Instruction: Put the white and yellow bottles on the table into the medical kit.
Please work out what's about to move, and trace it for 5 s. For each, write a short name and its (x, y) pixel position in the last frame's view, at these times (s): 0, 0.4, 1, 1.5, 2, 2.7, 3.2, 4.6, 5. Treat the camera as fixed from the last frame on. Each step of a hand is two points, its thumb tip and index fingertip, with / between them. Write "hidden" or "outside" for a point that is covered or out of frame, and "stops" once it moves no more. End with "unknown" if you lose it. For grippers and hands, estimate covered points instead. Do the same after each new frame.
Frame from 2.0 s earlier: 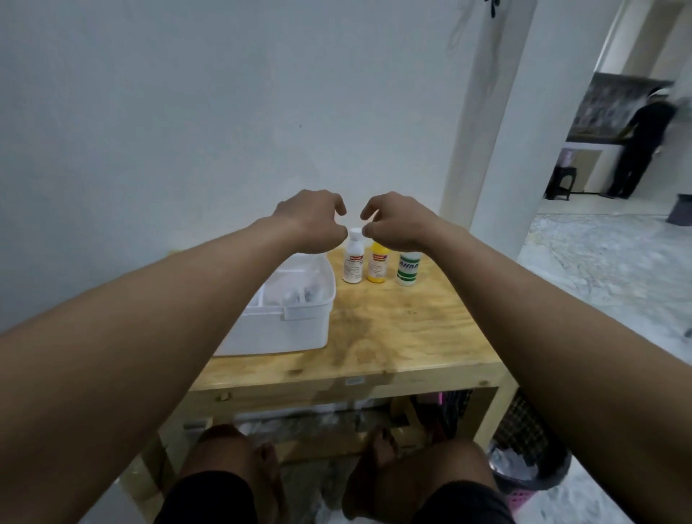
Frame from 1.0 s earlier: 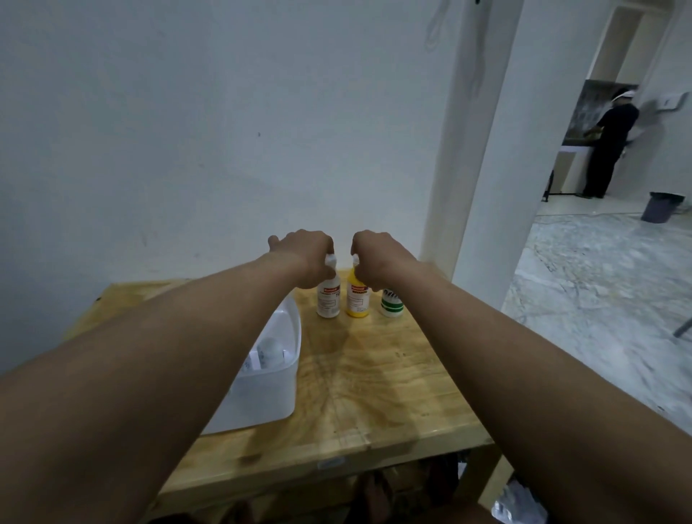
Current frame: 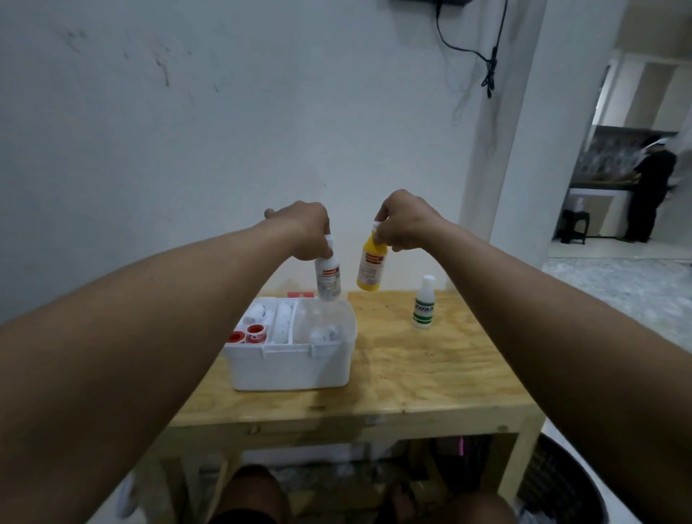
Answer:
white bottle with red label: (328, 273) (313, 300) (306, 319) (303, 325) (303, 315) stops
yellow bottle with white cap: (372, 261) (344, 276) (332, 305) (330, 317) stops
white bottle with green label: (424, 304) (424, 304) (424, 304) (424, 304) (424, 304) (424, 304) (419, 311) (306, 296) (326, 291)
left hand: (333, 247)/(325, 238) (319, 275)/(310, 261) (312, 298)/(305, 286) (312, 303)/(304, 289) (306, 297)/(304, 279) (301, 352)/(287, 326) (304, 356)/(288, 326) stops
right hand: (378, 229)/(382, 227) (350, 248)/(350, 243) (337, 278)/(336, 272) (334, 301)/(329, 288) (338, 294)/(333, 279) (413, 288)/(410, 267) (427, 293)/(429, 278) (316, 267)/(308, 251) (330, 254)/(325, 243)

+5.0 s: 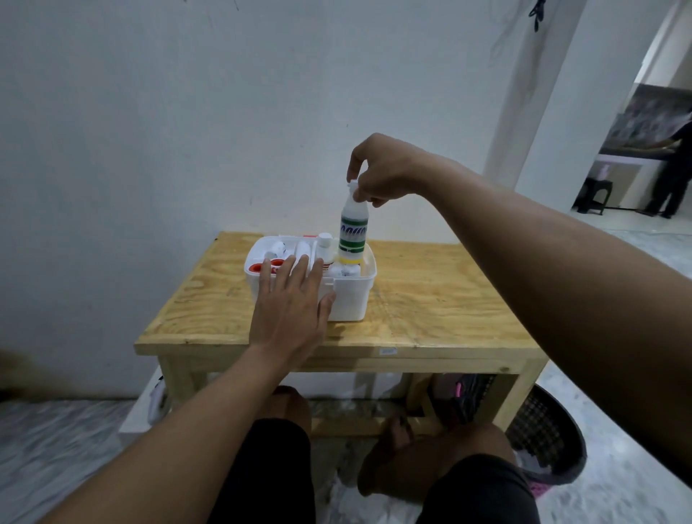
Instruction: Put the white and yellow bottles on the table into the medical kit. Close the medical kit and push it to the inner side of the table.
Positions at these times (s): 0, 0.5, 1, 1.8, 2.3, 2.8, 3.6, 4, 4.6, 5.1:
white bottle with green label: (354, 225) (334, 241) (337, 263) (342, 262) (342, 262) (342, 262) (342, 262) hidden hidden hidden
left hand: (328, 290)/(313, 264) (326, 290)/(312, 263) (318, 295)/(314, 260) (290, 220)/(293, 206) (281, 213)/(273, 230) (272, 214)/(272, 223) (250, 167)/(266, 190) (260, 222)/(265, 236) (298, 272)/(269, 229) (303, 288)/(276, 236)
right hand: (357, 191)/(352, 180) (338, 217)/(329, 204) (345, 252)/(336, 245) (358, 205)/(362, 214) (365, 230)/(365, 239) (367, 229)/(362, 230) (374, 176)/(369, 201) (355, 225)/(361, 231) (323, 272)/(355, 229) (327, 290)/(355, 233)

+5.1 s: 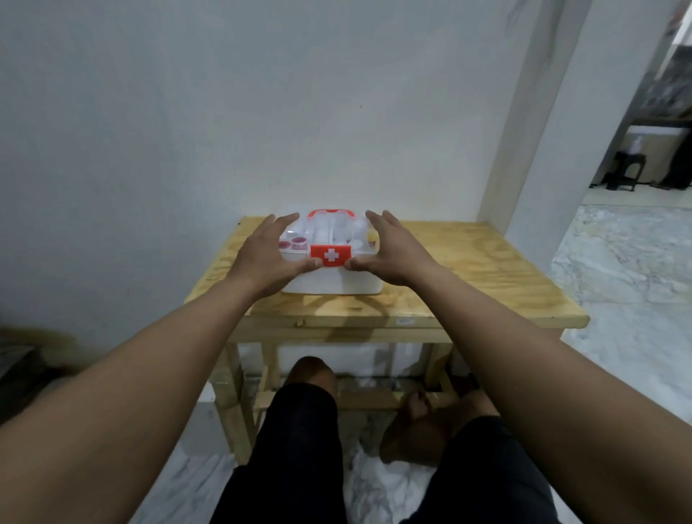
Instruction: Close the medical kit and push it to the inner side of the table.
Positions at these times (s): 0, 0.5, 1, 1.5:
white medical kit with clear lid and red latch: (331, 255) (332, 251) (360, 226) (382, 206)
left hand: (323, 261)/(297, 215) (318, 272)/(279, 222) (344, 245)/(315, 199) (367, 222)/(336, 185)
right hand: (346, 263)/(371, 209) (361, 277)/(387, 221) (383, 250)/(399, 210) (399, 228)/(413, 197)

